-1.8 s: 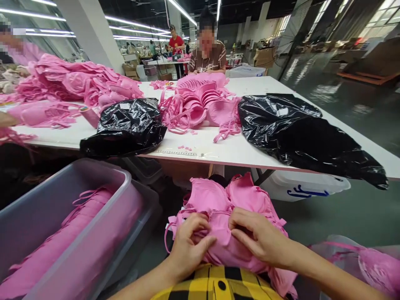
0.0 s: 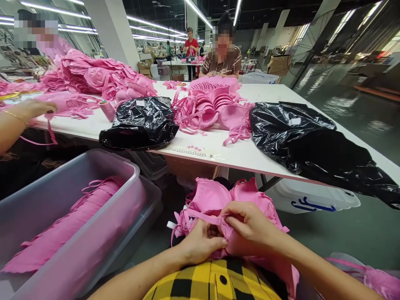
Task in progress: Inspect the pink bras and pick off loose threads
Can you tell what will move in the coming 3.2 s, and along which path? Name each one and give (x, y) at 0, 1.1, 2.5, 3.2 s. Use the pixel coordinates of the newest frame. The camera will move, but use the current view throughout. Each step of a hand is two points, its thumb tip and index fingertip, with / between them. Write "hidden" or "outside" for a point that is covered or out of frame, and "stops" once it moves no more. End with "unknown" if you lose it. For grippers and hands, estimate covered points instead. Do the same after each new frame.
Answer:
pink bra: (236, 238) (235, 235) (252, 239) (256, 239)
left hand: (231, 247)/(225, 237) (227, 246)/(220, 243) (231, 224)/(223, 226) (237, 231)/(233, 226)
right hand: (228, 216)/(221, 222) (227, 247)/(228, 256) (263, 234)/(255, 232) (265, 230)/(259, 233)

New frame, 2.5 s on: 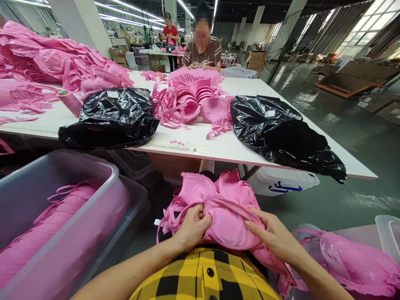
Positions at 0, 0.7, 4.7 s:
pink bra: (234, 227) (238, 226) (208, 202)
left hand: (215, 216)/(208, 219) (221, 222)/(217, 217) (72, 176)/(70, 168)
right hand: (244, 220)/(237, 220) (246, 217)/(241, 220) (227, 185)/(224, 185)

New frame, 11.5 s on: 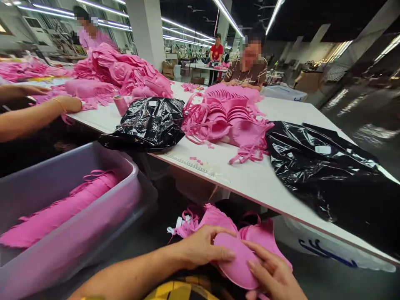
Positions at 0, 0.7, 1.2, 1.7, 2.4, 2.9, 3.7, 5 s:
pink bra: (238, 231) (238, 231) (238, 231) (238, 231) (238, 231) (238, 231) (238, 231) (229, 233)
pink oval foam bra pad: (236, 260) (209, 253) (207, 252) (207, 250) (212, 239) (211, 247) (195, 247) hidden
left hand: (237, 261)/(240, 241) (207, 258)/(211, 229) (208, 263)/(214, 254) (207, 259)/(213, 245) (212, 244)/(212, 227) (213, 247)/(211, 249) (202, 253)/(206, 244) (187, 225)/(195, 225)
right hand: (244, 259)/(233, 244) (219, 265)/(218, 248) (213, 256)/(211, 243) (214, 263)/(210, 260) (218, 244)/(224, 238) (215, 244)/(211, 244) (208, 256)/(202, 249) (204, 221)/(207, 233)

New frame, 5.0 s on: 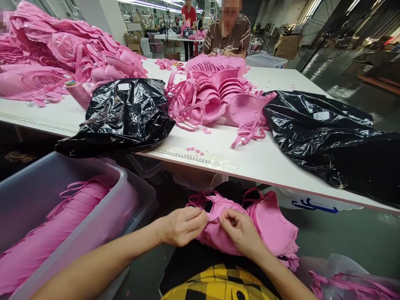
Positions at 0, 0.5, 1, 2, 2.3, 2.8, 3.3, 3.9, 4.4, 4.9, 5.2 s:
left hand: (202, 229)/(210, 227) (212, 232)/(225, 233) (220, 237)/(226, 238) (206, 231)/(218, 234) (213, 224)/(218, 224) (216, 226)/(217, 231) (215, 218)/(221, 220) (216, 224)/(218, 224) (213, 220)/(222, 221) (211, 218)/(215, 221) (213, 231)/(222, 236)
right hand: (218, 218)/(224, 229) (224, 222)/(227, 233) (224, 210)/(222, 218) (220, 227)/(219, 236) (223, 227)/(221, 238) (226, 216)/(223, 212) (221, 202)/(219, 206) (226, 221)/(223, 227) (228, 213)/(216, 220) (220, 217)/(217, 220) (212, 238)/(214, 228)

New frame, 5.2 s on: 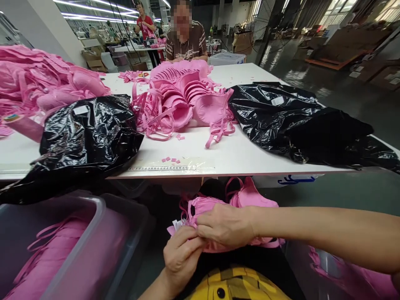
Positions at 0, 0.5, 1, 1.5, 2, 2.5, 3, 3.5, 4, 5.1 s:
pink bra: (230, 215) (231, 218) (240, 226) (235, 245) (234, 254) (234, 249) (239, 254) (238, 253) (238, 253) (222, 252)
left hand: (200, 242)/(208, 245) (206, 237)/(205, 239) (208, 245)/(213, 246) (206, 276)/(214, 283) (204, 274)/(207, 291) (199, 260)/(205, 276) (199, 256)/(208, 267) (212, 278)/(224, 272) (219, 270)/(225, 271) (211, 270)/(204, 254)
right hand: (201, 250)/(201, 238) (214, 239)/(213, 245) (218, 245)/(216, 253) (217, 293)/outside (229, 237)/(226, 242) (224, 235)/(226, 235) (219, 239)/(224, 246) (221, 248)/(221, 254) (222, 248)/(214, 249) (215, 296)/(215, 290)

